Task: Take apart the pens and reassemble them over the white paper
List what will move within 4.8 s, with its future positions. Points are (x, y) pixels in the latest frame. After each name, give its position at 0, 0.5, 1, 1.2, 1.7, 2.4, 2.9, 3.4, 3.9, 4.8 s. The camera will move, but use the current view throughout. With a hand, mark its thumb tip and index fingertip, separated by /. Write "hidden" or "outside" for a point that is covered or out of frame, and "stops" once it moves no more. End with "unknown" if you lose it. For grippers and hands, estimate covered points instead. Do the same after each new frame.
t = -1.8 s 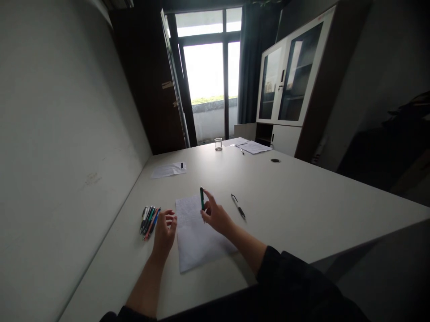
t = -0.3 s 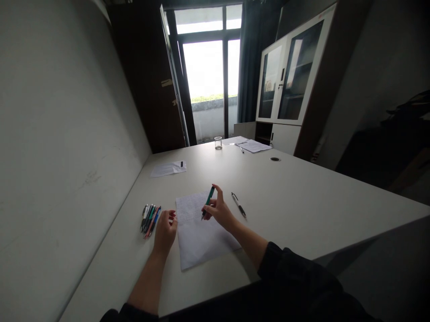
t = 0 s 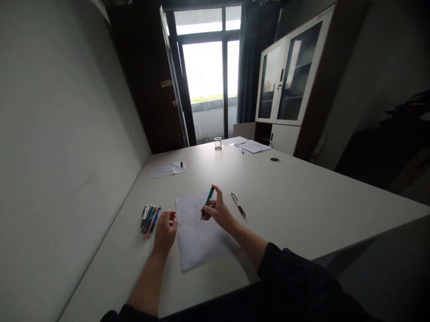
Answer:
green pen: (208, 202) (208, 202) (208, 203) (209, 200) (208, 202) (212, 206) (189, 212) stops
left hand: (175, 219)/(177, 216) (176, 219)/(178, 217) (176, 220)/(179, 218) (176, 220)/(179, 218) (176, 222)/(179, 218) (180, 232)/(181, 219) stops
right hand: (205, 208)/(213, 187) (205, 206)/(214, 187) (205, 206)/(214, 187) (206, 204)/(217, 185) (205, 205)/(215, 187) (201, 207)/(204, 209) (181, 215)/(183, 219) stops

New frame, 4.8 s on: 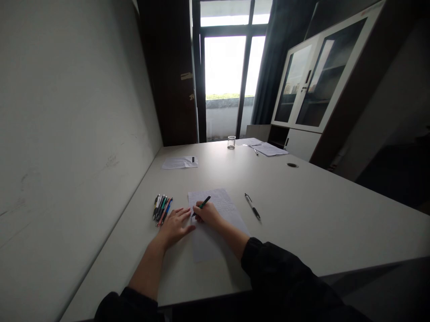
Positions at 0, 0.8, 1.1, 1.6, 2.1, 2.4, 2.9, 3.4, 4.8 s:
green pen: (202, 207) (208, 201) (221, 198) (246, 198) (261, 196) (266, 195) (265, 197) (262, 199) (262, 202)
left hand: (195, 227)/(193, 212) (194, 227)/(193, 212) (194, 227)/(193, 212) (194, 227)/(193, 212) (194, 227)/(193, 211) (194, 227)/(193, 211) (194, 227)/(193, 212) (191, 219)/(192, 214) (167, 214)/(163, 214)
right hand: (195, 209)/(197, 214) (201, 201)/(204, 209) (212, 199)/(215, 193) (235, 197)/(236, 184) (250, 195)/(250, 182) (255, 197)/(252, 184) (255, 198)/(251, 187) (253, 199)/(250, 187) (252, 196)/(250, 188)

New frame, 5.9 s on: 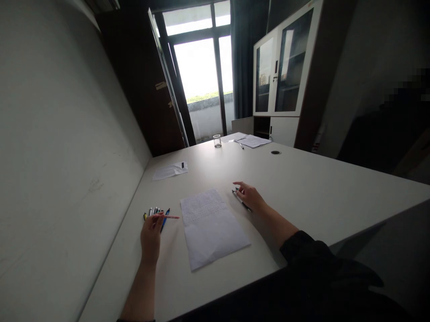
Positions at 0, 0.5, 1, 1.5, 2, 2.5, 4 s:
pink pen barrel: (165, 216) (170, 221) (190, 224) stops
left hand: (163, 217)/(162, 217) (176, 220)/(178, 214) (191, 229)/(196, 222) (190, 229)/(196, 224) stops
right hand: (238, 192)/(233, 185) (227, 196)/(222, 193) (201, 221)/(202, 224) (201, 222)/(201, 226) stops

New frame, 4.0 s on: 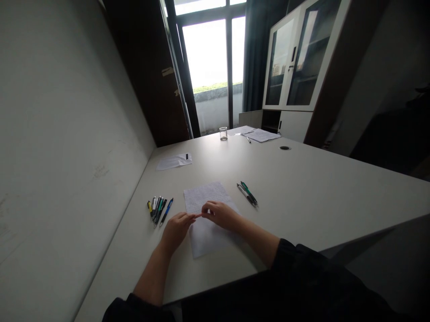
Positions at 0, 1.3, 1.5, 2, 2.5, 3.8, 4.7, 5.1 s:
pink pen barrel: (193, 216) (193, 216) (193, 216) (193, 217) (193, 217) (186, 212) (190, 213) (190, 211)
left hand: (194, 220)/(198, 216) (194, 220)/(198, 216) (193, 219)/(199, 215) (192, 219)/(199, 217) (192, 219)/(198, 214) (187, 215)/(191, 210) (190, 219)/(197, 209) (185, 219)/(196, 207)

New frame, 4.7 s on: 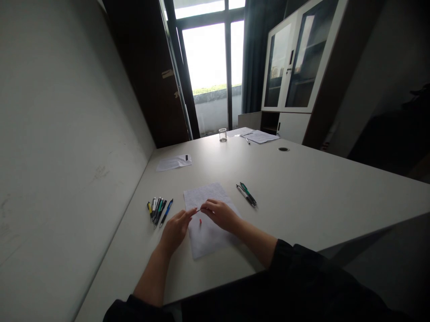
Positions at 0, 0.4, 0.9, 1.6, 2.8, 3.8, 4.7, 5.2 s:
pink pen barrel: (189, 214) (189, 212) (187, 212) (187, 212) (186, 216) (186, 215) (199, 218) (207, 214)
small pen spring: hidden (201, 207) (205, 218) stops
pen ink refill: hidden hidden hidden hidden (203, 211) (215, 213) stops
left hand: (189, 220)/(197, 209) (185, 220)/(195, 208) (183, 219)/(193, 207) (184, 219)/(194, 208) (189, 218)/(192, 216) (188, 217)/(192, 215) (199, 222)/(200, 221) (198, 220)/(200, 217)
right hand: (203, 210)/(201, 211) (205, 207)/(204, 208) (208, 219)/(208, 219) (208, 218)/(207, 218) (212, 211)/(212, 213) (226, 219)/(227, 220) (216, 219)/(213, 212) (220, 214)/(219, 214)

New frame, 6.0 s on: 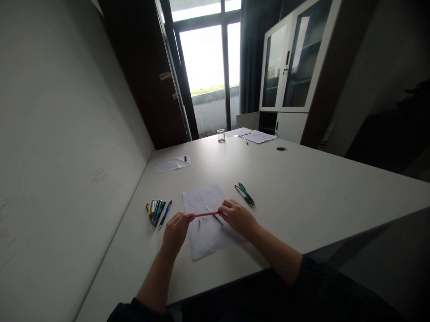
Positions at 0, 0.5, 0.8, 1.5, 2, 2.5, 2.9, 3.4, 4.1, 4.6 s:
pink pen barrel: (206, 215) (205, 216) (213, 206) (223, 209) (223, 208) (224, 209) (223, 209) (223, 208) (209, 209) (199, 204)
left hand: (192, 219)/(194, 218) (191, 219)/(193, 217) (187, 215)/(189, 211) (187, 220)/(190, 213) (187, 220)/(189, 214) (187, 220)/(189, 214) (187, 220)/(190, 214) (187, 220)/(189, 214) (201, 213)/(203, 200) (190, 208)/(194, 202)
right hand: (221, 213)/(220, 214) (218, 216)/(217, 217) (223, 212)/(223, 214) (230, 216)/(231, 216) (227, 213)/(232, 215) (227, 213)/(231, 215) (228, 214)/(231, 215) (228, 213)/(232, 214) (215, 211)/(219, 212) (212, 204)/(215, 205)

